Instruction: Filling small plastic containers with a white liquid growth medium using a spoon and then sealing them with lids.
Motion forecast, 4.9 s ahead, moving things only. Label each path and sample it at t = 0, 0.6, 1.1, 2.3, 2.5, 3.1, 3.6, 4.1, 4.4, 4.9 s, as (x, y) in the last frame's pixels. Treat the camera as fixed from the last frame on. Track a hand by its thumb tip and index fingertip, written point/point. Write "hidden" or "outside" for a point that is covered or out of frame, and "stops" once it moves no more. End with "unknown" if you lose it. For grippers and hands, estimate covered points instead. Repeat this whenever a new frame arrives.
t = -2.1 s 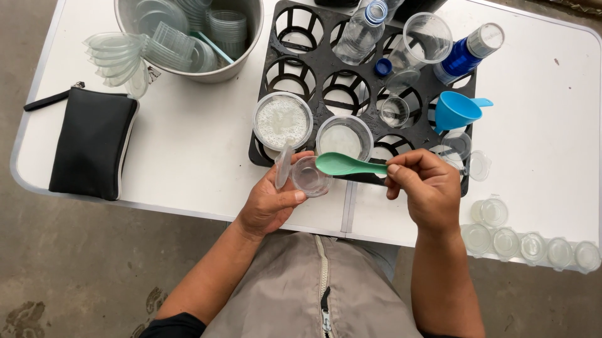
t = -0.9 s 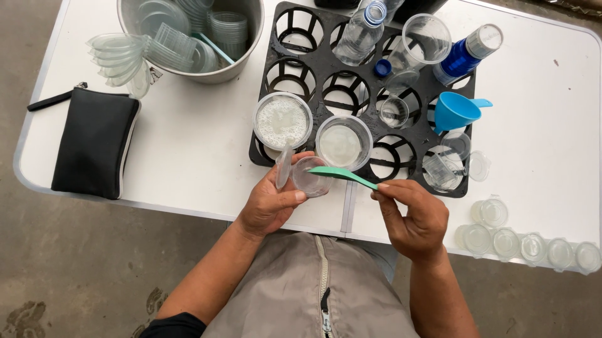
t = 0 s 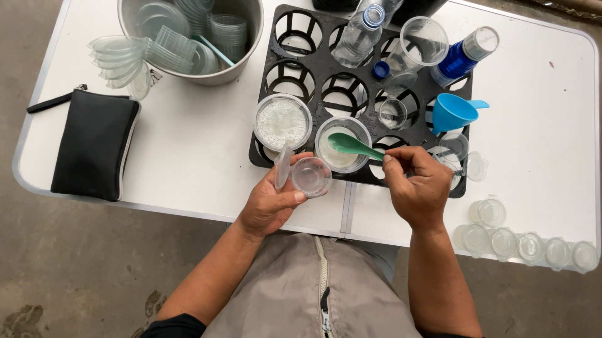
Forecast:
green plastic spoon: (356, 146) (354, 151) (347, 169) (345, 175) (347, 172) (355, 146) (349, 148) (356, 153) (352, 168) (341, 174)
right hand: (393, 156)/(389, 155) (391, 155)/(387, 151) (389, 171)/(387, 169) (376, 196)/(376, 193) (383, 189)/(385, 186) (392, 157)/(387, 156) (385, 156)/(380, 154) (395, 158)/(391, 155) (393, 172)/(390, 169) (373, 189)/(375, 184)

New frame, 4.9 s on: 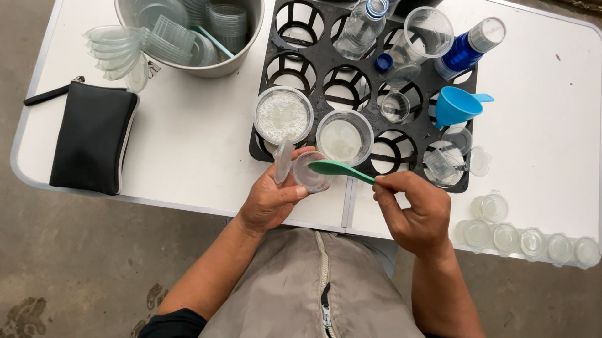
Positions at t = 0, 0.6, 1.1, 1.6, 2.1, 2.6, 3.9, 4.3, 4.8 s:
green plastic spoon: (342, 169) (344, 170) (352, 165) (356, 140) (351, 141) (359, 146) (344, 170) (344, 172) (346, 176)
right hand: (376, 184)/(377, 179) (382, 188)/(382, 185) (388, 180)/(391, 178) (393, 152)/(389, 151) (388, 148)/(383, 145) (399, 151)/(396, 149) (379, 186)/(379, 183) (381, 190)/(383, 186) (384, 194)/(386, 190)

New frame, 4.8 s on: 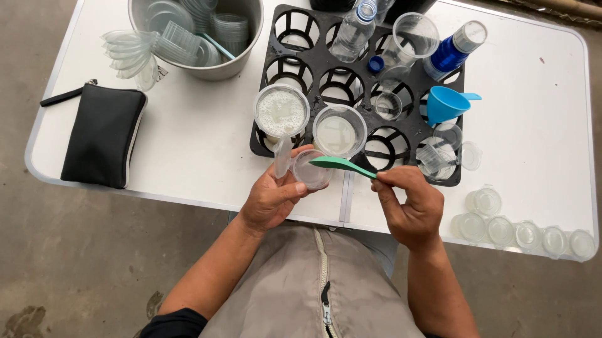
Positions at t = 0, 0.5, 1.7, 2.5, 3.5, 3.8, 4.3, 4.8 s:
green plastic spoon: (342, 164) (357, 165) (439, 91) (441, 99) (441, 62) (450, 61) (479, 82) (562, 94)
small clear plastic cup with hinged lid: (309, 168) (311, 172) (373, 95) (367, 100) (369, 75) (372, 75) (415, 83) (475, 91)
left hand: (304, 187)/(309, 145) (305, 191)/(312, 148) (360, 124)/(370, 52) (357, 129)/(364, 51) (360, 102)/(366, 34) (363, 100)/(369, 39) (406, 107)/(416, 51) (469, 117)/(477, 59)
right hand: (379, 181)/(381, 177) (398, 181)/(399, 176) (531, 86)/(532, 91) (544, 97)/(544, 99) (525, 55)/(526, 55) (523, 54)/(538, 51) (535, 77)/(545, 81) outside

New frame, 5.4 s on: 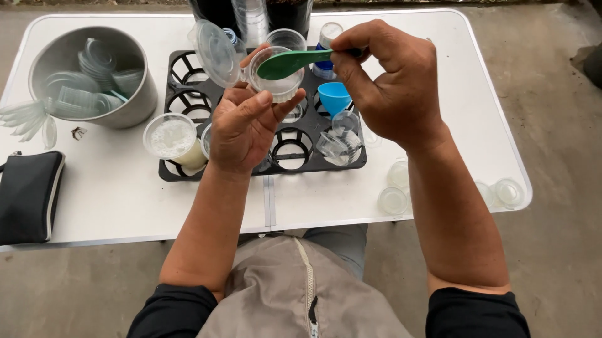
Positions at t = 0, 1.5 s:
green plastic spoon: (297, 60) (171, 72)
small clear plastic cup with hinged lid: (273, 73) (175, 93)
left hand: (266, 96)/(266, 51) (173, 115)/(171, 74)
right hand: (333, 52)/(335, 48) (202, 67)/(196, 63)

